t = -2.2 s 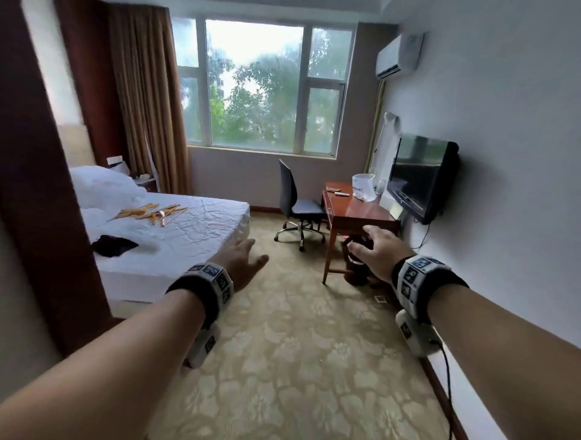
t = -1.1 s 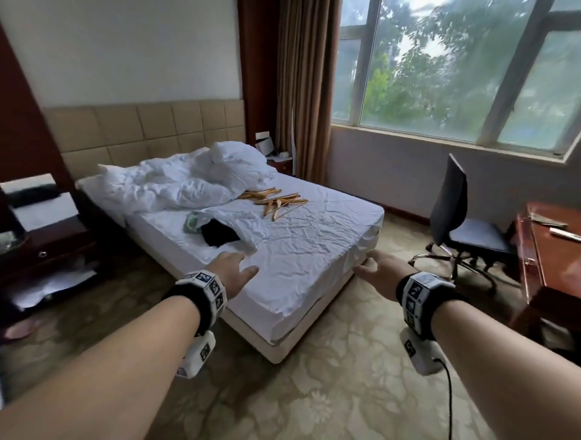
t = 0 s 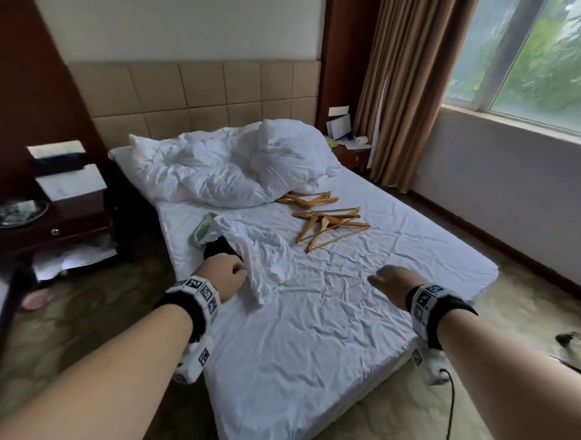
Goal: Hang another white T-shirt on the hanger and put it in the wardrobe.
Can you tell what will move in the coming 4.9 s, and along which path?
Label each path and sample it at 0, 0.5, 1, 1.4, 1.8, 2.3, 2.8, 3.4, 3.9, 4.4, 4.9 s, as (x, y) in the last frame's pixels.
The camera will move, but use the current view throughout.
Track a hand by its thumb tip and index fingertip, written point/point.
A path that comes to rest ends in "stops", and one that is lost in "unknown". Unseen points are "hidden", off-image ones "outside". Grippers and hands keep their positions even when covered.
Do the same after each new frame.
white T-shirt: (261, 254) (261, 254) (261, 254) (261, 254) (265, 257) (272, 255) (289, 218) (301, 253) (337, 251) (344, 230) (352, 232)
left hand: (243, 271)/(240, 274) (244, 259)/(245, 266) (251, 279)/(254, 279) (274, 274)/(274, 283) (269, 281)/(254, 288) (300, 274)/(299, 279) (310, 181)/(307, 185) (269, 204)/(249, 209) (345, 241)/(338, 247) (351, 195)/(352, 193) (363, 184)/(354, 190)
right hand: (368, 276)/(379, 277) (345, 257)/(353, 258) (336, 252)/(339, 251) (329, 266)/(329, 260) (330, 293)/(327, 285) (331, 296)/(327, 283) (305, 234)/(298, 231) (338, 191)/(334, 193) (347, 183)/(342, 186) (376, 226)/(366, 228) (377, 210)/(379, 217)

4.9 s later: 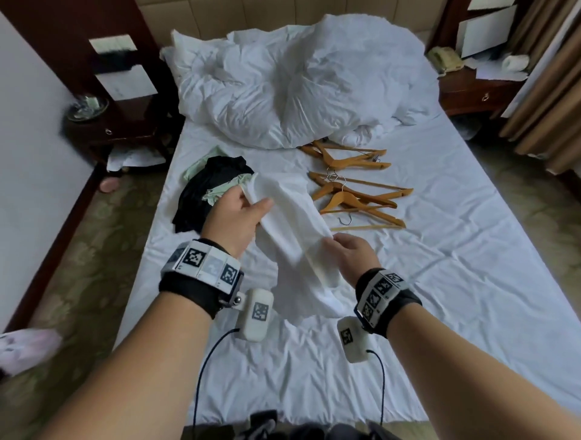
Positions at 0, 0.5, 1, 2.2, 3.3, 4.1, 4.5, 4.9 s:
white T-shirt: (295, 249) (318, 249) (351, 196) (290, 246) (279, 257) (320, 219) (325, 215) (317, 219)
wooden hanger: (340, 191) (340, 191) (340, 191) (340, 191) (340, 191) (332, 195) (332, 184) (326, 147)
left hand: (273, 195)/(268, 197) (318, 282)/(312, 255) (312, 215)/(308, 226) (229, 193)/(225, 206) (244, 218)/(224, 229) (294, 198)/(290, 207) (297, 193)/(292, 203) (287, 188)/(284, 197)
right hand: (325, 240)/(323, 253) (334, 185)/(327, 188) (393, 144)/(394, 142) (364, 202)/(353, 202) (311, 224)/(322, 228) (366, 201)/(377, 200) (366, 192)/(372, 196) (363, 169)/(370, 169)

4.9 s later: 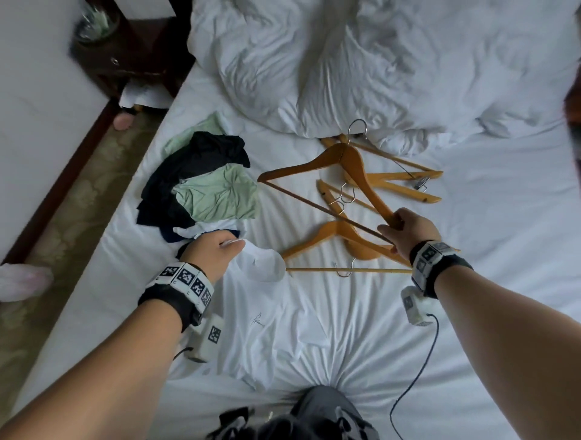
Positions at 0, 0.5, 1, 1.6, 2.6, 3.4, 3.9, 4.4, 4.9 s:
white T-shirt: (263, 318) (174, 353) (118, 385) (166, 354) (181, 348) (172, 351) (178, 349) (182, 362) (190, 340)
wooden hanger: (339, 166) (250, 176) (256, 177) (303, 175) (268, 168) (297, 191) (299, 184) (291, 238) (212, 196)
left hand: (242, 240)/(236, 252) (142, 245)/(135, 268) (91, 258)/(94, 286) (142, 269)/(161, 250) (172, 266)/(168, 268) (173, 289)/(182, 263) (158, 259)/(182, 250) (210, 307)/(210, 252) (173, 247)/(164, 239)
right hand: (380, 226)/(391, 230) (262, 213)/(253, 226) (152, 251)/(164, 251) (178, 237)/(187, 234) (170, 263)/(184, 260) (260, 245)/(260, 251) (270, 234)/(267, 235) (251, 238)/(250, 241) (225, 252)/(227, 255)

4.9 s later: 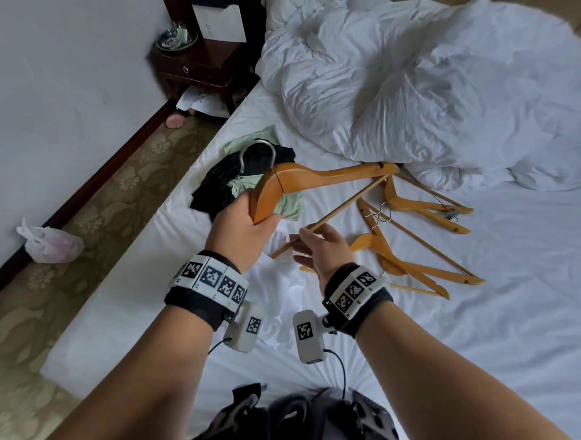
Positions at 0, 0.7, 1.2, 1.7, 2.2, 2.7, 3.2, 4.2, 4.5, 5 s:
white T-shirt: (277, 290) (222, 302) (98, 348) (105, 363) (146, 410) outside outside outside outside outside
wooden hanger: (292, 186) (221, 189) outside (6, 160) (33, 184) outside outside hidden hidden hidden
left hand: (278, 213)/(269, 206) (167, 215)/(175, 206) outside outside (38, 217)/(14, 119) outside outside outside unknown
right hand: (301, 231)/(302, 234) (328, 228)/(328, 226) (175, 271)/(197, 168) (286, 353)/(284, 287) (377, 337)/(388, 399) (455, 199)/(485, 279) unknown

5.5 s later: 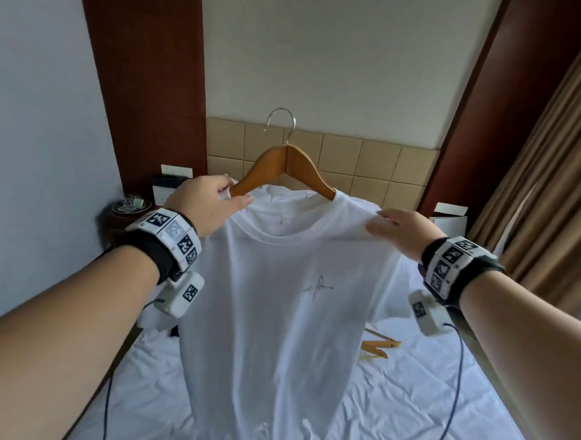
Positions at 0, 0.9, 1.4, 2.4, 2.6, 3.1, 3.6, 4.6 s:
white T-shirt: (277, 308) (269, 287) (266, 336) (269, 409) outside hidden hidden hidden
wooden hanger: (285, 167) (248, 170) (292, 197) (279, 246) (147, 348) hidden hidden hidden
left hand: (251, 196)/(235, 204) (216, 198)/(198, 210) (253, 228)/(237, 223) outside/(10, 418) outside unknown
right hand: (363, 225)/(370, 223) (419, 227)/(411, 222) (327, 234)/(336, 234) (325, 281)/(329, 279) (236, 349)/(239, 323) unknown

